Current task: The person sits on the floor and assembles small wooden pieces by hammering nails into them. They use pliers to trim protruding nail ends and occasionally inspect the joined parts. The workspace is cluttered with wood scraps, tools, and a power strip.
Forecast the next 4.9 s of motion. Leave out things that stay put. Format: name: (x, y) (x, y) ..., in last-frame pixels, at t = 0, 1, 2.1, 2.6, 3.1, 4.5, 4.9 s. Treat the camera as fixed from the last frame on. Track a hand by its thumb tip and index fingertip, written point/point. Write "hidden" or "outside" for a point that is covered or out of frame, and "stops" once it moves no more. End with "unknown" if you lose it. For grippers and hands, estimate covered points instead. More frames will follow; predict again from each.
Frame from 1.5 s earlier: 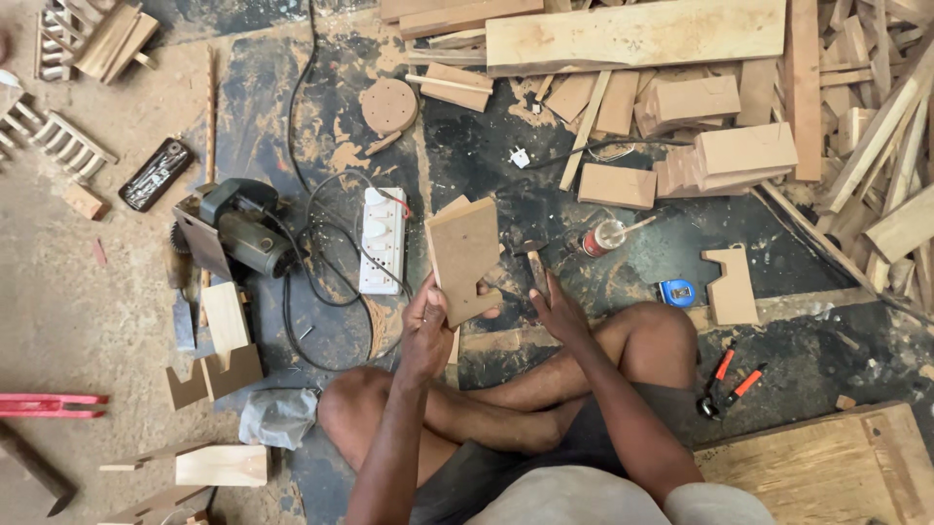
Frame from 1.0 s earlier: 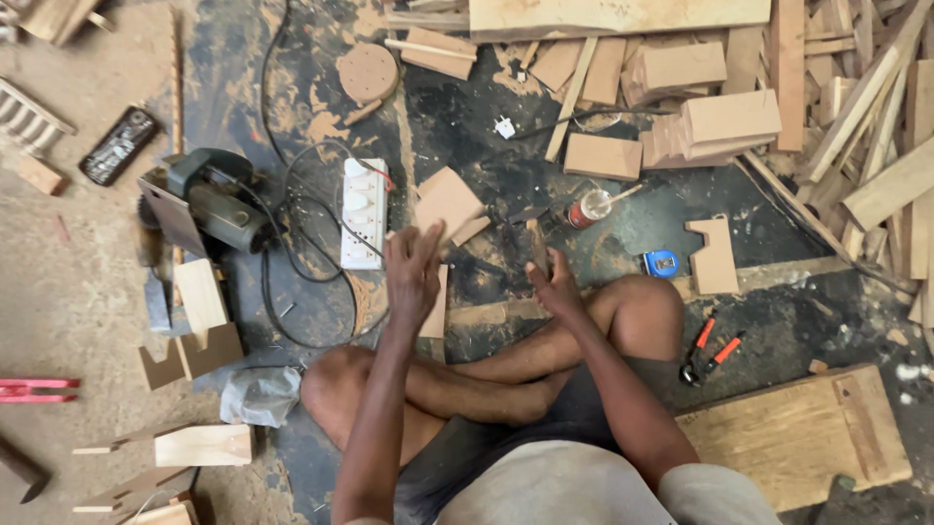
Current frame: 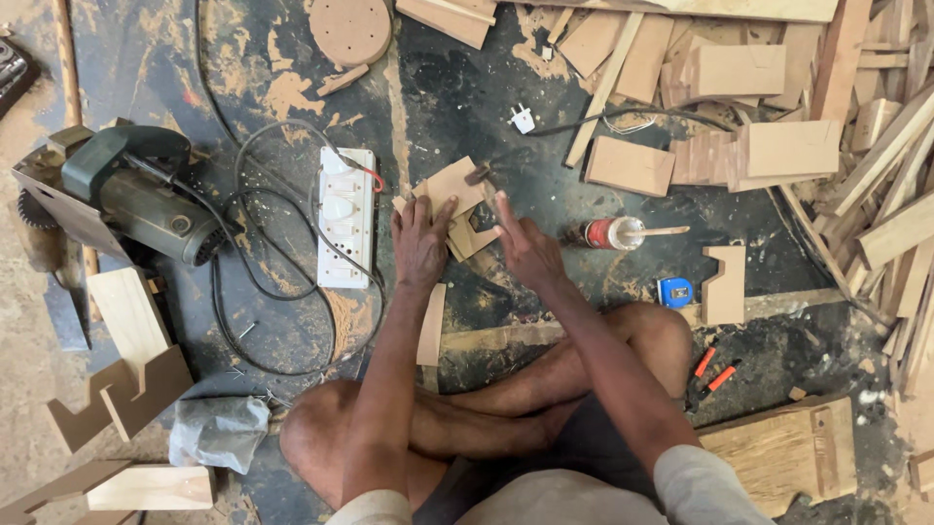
notched MDF piece with nails: (445, 194) (470, 212) (497, 365) (516, 382) (556, 416) (592, 486) (593, 491)
small wooden-handled hammer: (493, 201) (524, 264) (529, 292) stops
orange-handled pliers: (708, 381) (708, 381) (712, 378) (716, 387) (787, 434) (693, 492) outside
left hand: (444, 221)/(455, 194) (436, 229)/(450, 204) (477, 385)/(485, 370) (499, 403)/(502, 379) (542, 439)/(534, 388) (578, 510)/(576, 445) (580, 513)/(579, 448)
right hand: (493, 227)/(498, 185) (513, 286)/(529, 262) (689, 370)/(724, 371) (709, 376)/(722, 378) (842, 444)/(809, 423) outside/(692, 478) outside/(728, 507)

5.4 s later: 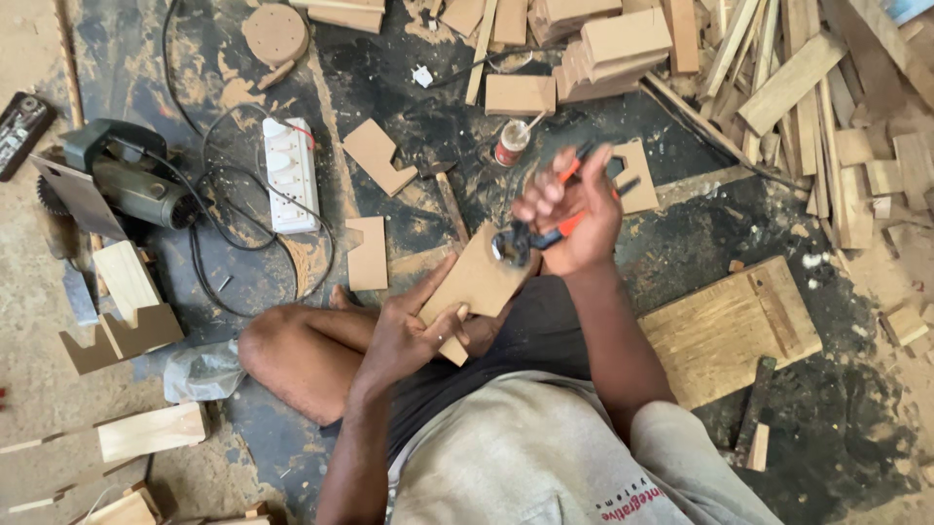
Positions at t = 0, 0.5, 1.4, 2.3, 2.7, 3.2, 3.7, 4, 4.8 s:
notched MDF piece with nails: (473, 286) (467, 288) (404, 254) (430, 274) (433, 277) (444, 271) (449, 277) (402, 279) (391, 276)
orange-handled pliers: (549, 222) (533, 229) (686, 248) (523, 264) (519, 276) (544, 250) (575, 224) (652, 221) (629, 260)
left hand: (465, 309)/(456, 255) (460, 316)/(451, 262) (408, 274)/(406, 258) (456, 283)/(432, 261) (459, 285)/(441, 267) (475, 282)/(463, 267) (468, 295)/(453, 271) (419, 295)/(389, 273) (388, 288)/(376, 262)
right hand: (608, 156)/(561, 173) (592, 186)/(544, 203) (759, 239)/(717, 215) (589, 283)/(533, 252) (565, 297)/(535, 270) (639, 232)/(587, 231) (667, 163)/(620, 180) (736, 200)/(691, 202) (662, 219)/(685, 214)

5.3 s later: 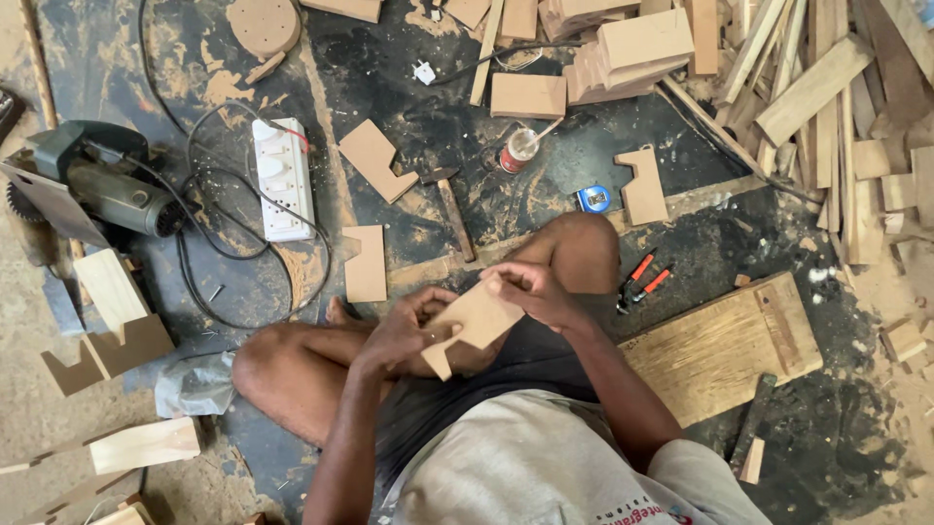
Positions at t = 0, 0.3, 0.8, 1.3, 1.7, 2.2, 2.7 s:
notched MDF piece with nails: (473, 321) (465, 270) (425, 119) stops
notched MDF piece: (642, 185) (642, 185) (642, 185) (642, 185) (638, 176) (642, 179) (534, 181)
left hand: (457, 332)/(456, 304) (412, 287)/(395, 260) (388, 291)/(368, 271) (391, 292)/(368, 270) (386, 296)/(366, 273) (389, 294)/(369, 271) (393, 288)/(372, 265)
right hand: (496, 287)/(485, 278) (507, 253)/(502, 249) (439, 113)/(439, 117) (446, 146)/(456, 135) (621, 184)/(661, 153) (614, 202)/(651, 169) (523, 220)/(542, 184)

